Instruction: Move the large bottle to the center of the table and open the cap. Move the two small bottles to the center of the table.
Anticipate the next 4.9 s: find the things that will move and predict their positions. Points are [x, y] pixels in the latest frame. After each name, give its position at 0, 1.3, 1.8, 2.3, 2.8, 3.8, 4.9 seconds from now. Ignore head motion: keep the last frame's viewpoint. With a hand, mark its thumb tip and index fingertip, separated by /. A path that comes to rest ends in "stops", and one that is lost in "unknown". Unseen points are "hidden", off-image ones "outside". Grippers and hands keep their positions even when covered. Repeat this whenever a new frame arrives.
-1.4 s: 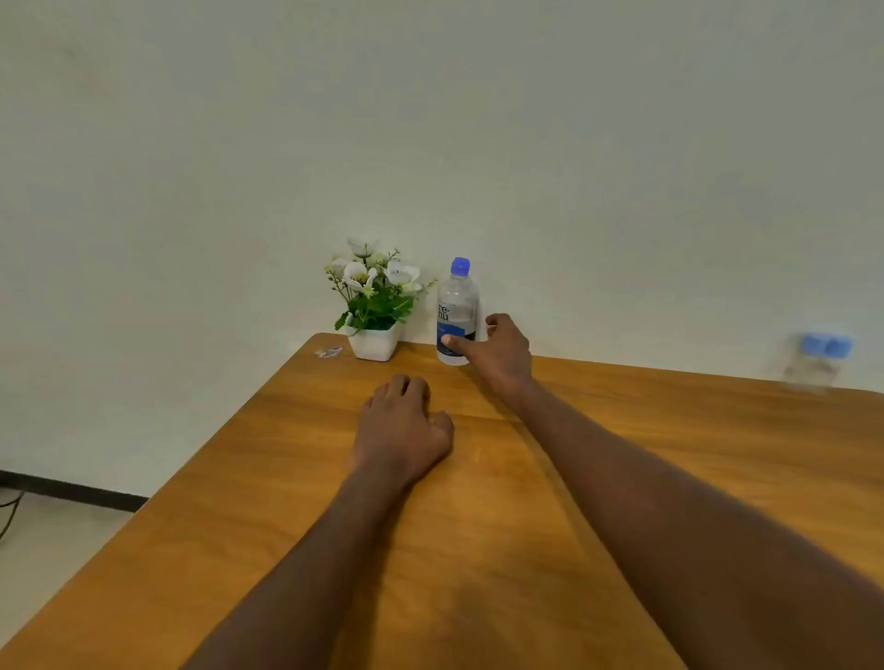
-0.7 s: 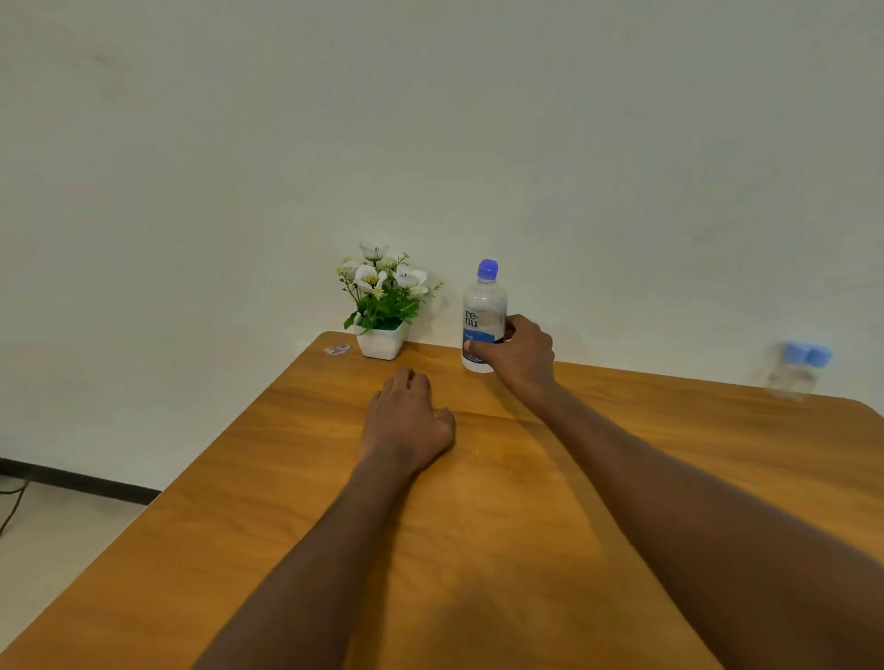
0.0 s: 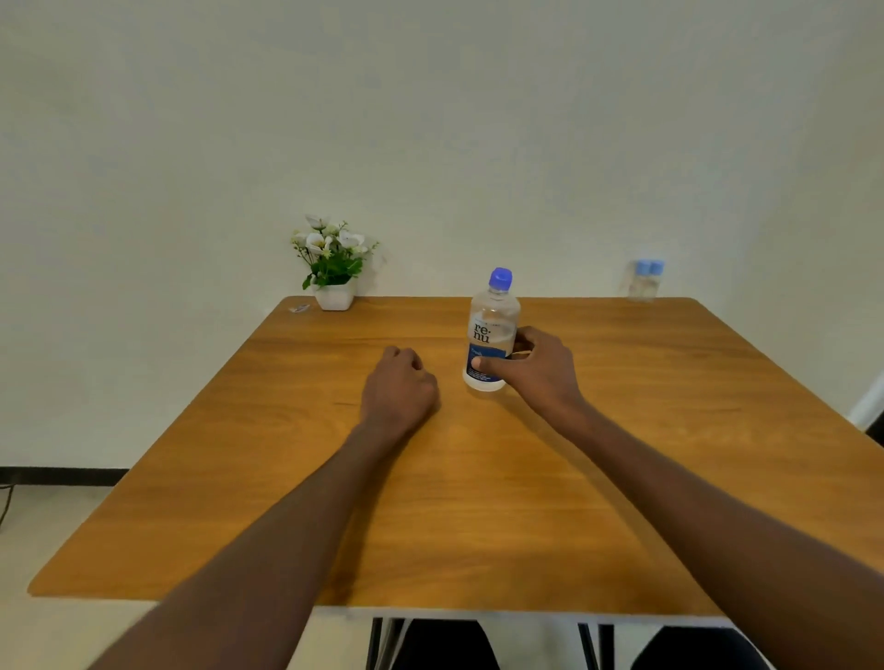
large clear bottle with blue label: [490, 338] [487, 368] [486, 368] [485, 367] [482, 364] stops
dark blue bottle cap: [500, 279] [489, 307] [434, 328] [420, 398] stops
left hand: [426, 375]/[421, 371] [502, 309]/[493, 297] [451, 333]/[433, 322] [429, 412]/[425, 387] [419, 398]/[415, 370] [613, 362]/[611, 352] [618, 328]/[601, 321]
right hand: [477, 363]/[499, 338] [473, 403]/[495, 366] [472, 406]/[493, 370] [472, 404]/[495, 367] [471, 404]/[503, 359] [675, 362]/[690, 353] [652, 296]/[658, 289]

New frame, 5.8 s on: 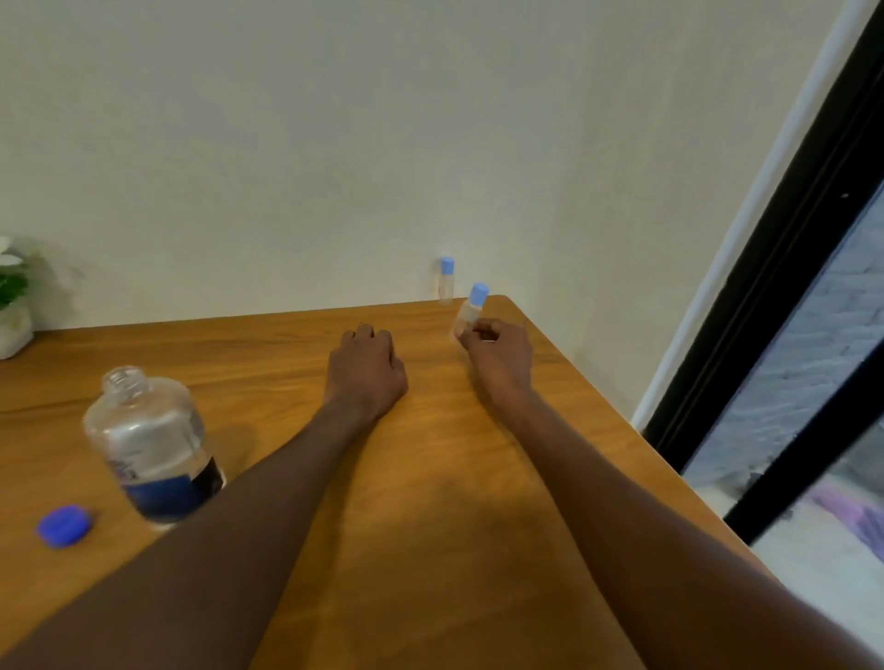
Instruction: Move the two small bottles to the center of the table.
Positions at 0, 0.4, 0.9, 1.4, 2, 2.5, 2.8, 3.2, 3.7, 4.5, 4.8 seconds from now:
small clear bottle: [466, 322] [397, 405] [332, 445] stops
small clear bottle: [446, 287] [446, 287] [446, 287] [446, 287] [446, 287] [446, 287] [446, 287] [446, 287] [461, 292] [389, 434] [372, 438]
small light blue cap: [478, 294] [400, 372] [324, 412] stops
small light blue cap: [447, 265] [447, 265] [447, 265] [447, 265] [447, 265] [447, 265] [447, 265] [447, 265] [462, 274] [391, 401] [373, 403]
left hand: [395, 355]/[387, 358] [333, 478]/[340, 459] [306, 504]/[290, 484] [308, 501]/[279, 467] [290, 509]/[299, 471] [444, 418]/[451, 384] [434, 361]/[416, 357] [430, 351]/[411, 331] [430, 351]/[415, 330] [267, 563]/[308, 554] [240, 572]/[281, 554]
right hand: [461, 328]/[467, 322] [391, 416]/[398, 406] [328, 461]/[339, 442] [322, 458]/[334, 436] [354, 479]/[372, 432] [518, 421]/[518, 409] [483, 358]/[494, 356] [443, 295]/[463, 296] [452, 301]/[464, 304] [368, 433]/[389, 429] [365, 460]/[371, 438]

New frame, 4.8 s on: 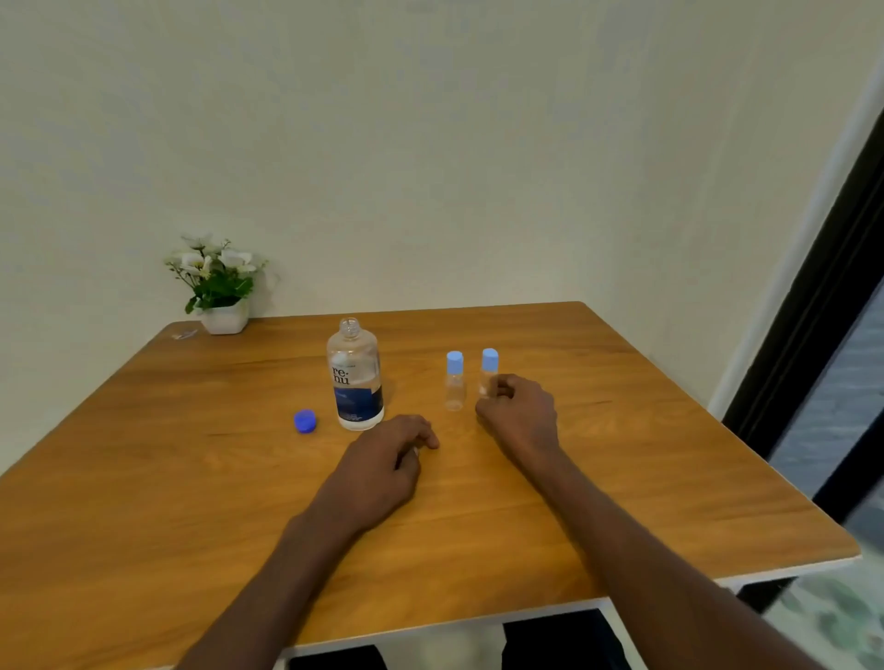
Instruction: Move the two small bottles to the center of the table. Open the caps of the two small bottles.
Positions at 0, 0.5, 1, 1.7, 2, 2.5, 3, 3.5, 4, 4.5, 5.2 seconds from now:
small clear bottle: [454, 391] [454, 391] [454, 391] [454, 391] [454, 391] [454, 391] [454, 391] [445, 389] [436, 403] [442, 399] [447, 406]
small light blue cap: [454, 362] [454, 362] [454, 362] [454, 362] [454, 362] [454, 362] [454, 362] [444, 366] [410, 381] [412, 392] [409, 402]
left hand: [411, 454]/[438, 443] [420, 459]/[438, 443] [409, 442]/[423, 449] [321, 362]/[308, 343] [339, 368]/[326, 347] [315, 372]/[305, 350] [451, 388]/[433, 345] [456, 385]/[443, 372] [425, 390]/[413, 372] [423, 392]/[419, 380] [424, 382]/[426, 414]
right hand: [482, 401]/[484, 389] [470, 403]/[488, 396] [466, 415]/[500, 386] [326, 398]/[387, 336] [340, 403]/[371, 352] [341, 404]/[388, 351] [487, 388]/[478, 367] [482, 395]/[466, 383] [458, 383]/[443, 413] [459, 392]/[455, 407] [467, 376]/[457, 415]

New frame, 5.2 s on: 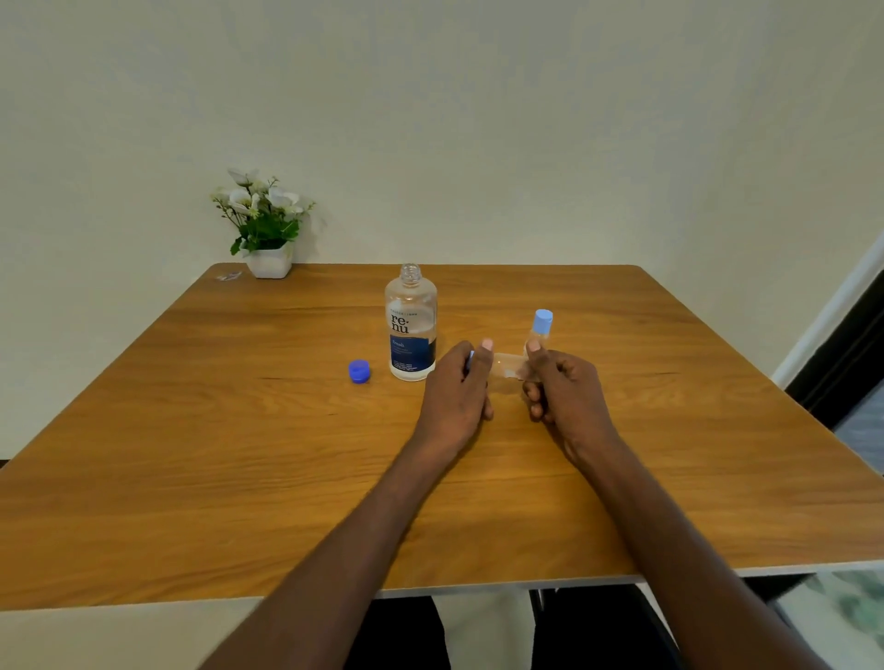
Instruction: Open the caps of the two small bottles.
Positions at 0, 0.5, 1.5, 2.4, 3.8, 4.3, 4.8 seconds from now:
small clear bottle: [508, 366] [510, 366] [509, 366] [507, 370] [505, 376] [476, 362] [469, 353]
small light blue cap: [471, 359] [471, 359] [478, 360] [474, 361] [456, 386] [340, 388] [357, 391]
left hand: [490, 340]/[488, 373] [490, 341]/[484, 375] [490, 366]/[486, 357] [481, 372]/[480, 354] [485, 384]/[463, 367] [360, 390]/[349, 376] [374, 394]/[354, 385]
right hand: [535, 337]/[519, 376] [532, 341]/[521, 375] [518, 364]/[512, 357] [503, 372]/[507, 348] [492, 389]/[500, 355] [465, 374]/[476, 339] [456, 377]/[468, 348]

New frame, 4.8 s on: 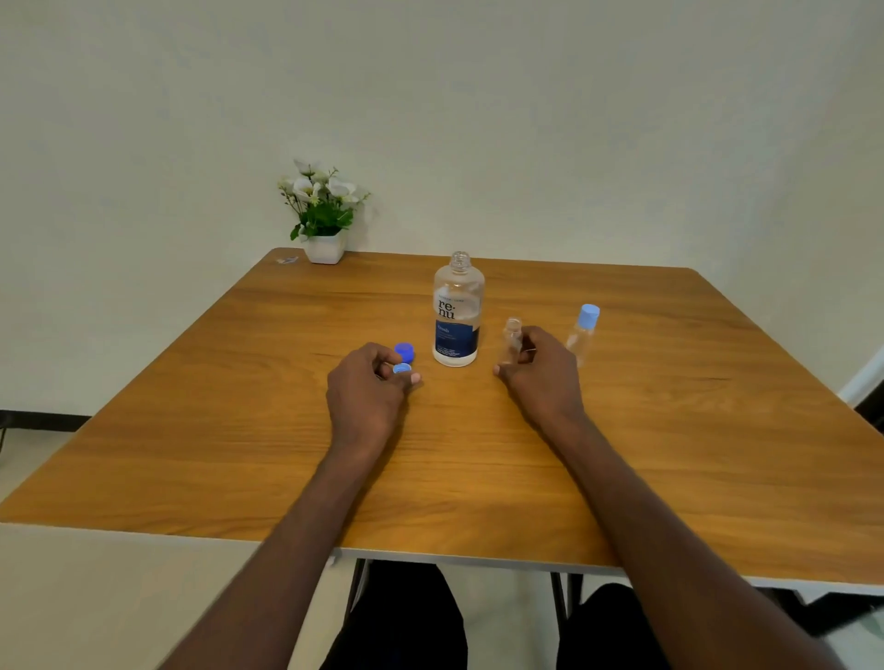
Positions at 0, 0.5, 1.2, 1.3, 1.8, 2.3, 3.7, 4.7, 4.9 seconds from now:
small clear bottle: [579, 345] [579, 345] [579, 345] [581, 342] [600, 379] [583, 387] [576, 380] [585, 381] [585, 377]
small light blue cap: [588, 316] [588, 316] [588, 316] [588, 318] [570, 359] [556, 374] hidden [554, 371] [551, 368]
left hand: [418, 375]/[399, 365] [383, 335]/[367, 356] [578, 376]/[578, 396] [575, 373]/[576, 393] [559, 347]/[565, 367] [561, 370]/[562, 378] [556, 356]/[558, 386] [561, 380]/[556, 359] [560, 377]/[554, 359]
right hand: [496, 366]/[510, 339] [543, 357]/[568, 327] [571, 338]/[592, 316] [575, 337]/[587, 322] [589, 375]/[576, 362] [585, 370]/[568, 392] [583, 378]/[570, 366] [597, 359]/[582, 373] [597, 366]/[591, 358]

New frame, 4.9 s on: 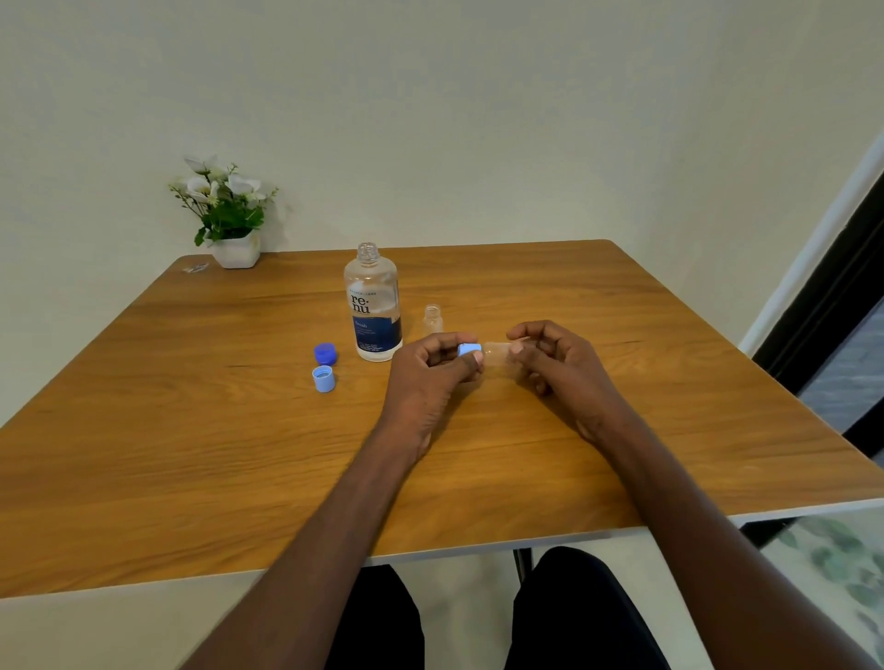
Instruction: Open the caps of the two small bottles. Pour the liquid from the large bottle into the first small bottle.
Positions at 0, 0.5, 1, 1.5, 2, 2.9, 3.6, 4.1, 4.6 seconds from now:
large clear bottle with blue label: [373, 304] [373, 304] [373, 304] [373, 304] [373, 304] [373, 304] [373, 304] [373, 304] [398, 230]
small clear bottle: [503, 355] [506, 354] [506, 358] [507, 362] [497, 384] [456, 333] [400, 347] stops
small light blue cap: [470, 351] [469, 350] [470, 353] [471, 355] [421, 369] [333, 394] [335, 399] [335, 399] hidden
left hand: [479, 358]/[474, 341] [481, 360]/[474, 339] [483, 361]/[475, 340] [484, 365]/[477, 342] [463, 351]/[471, 349] [341, 394]/[326, 378] [326, 352]/[292, 350] [302, 334]/[301, 333] [311, 338]/[300, 310]
right hand: [514, 343]/[510, 336] [511, 352]/[506, 334] [503, 353]/[499, 336] [499, 367]/[494, 347] [499, 390]/[493, 358] [465, 338]/[462, 305] [471, 336]/[499, 284] [330, 312]/[384, 266] [369, 227]/[411, 194]

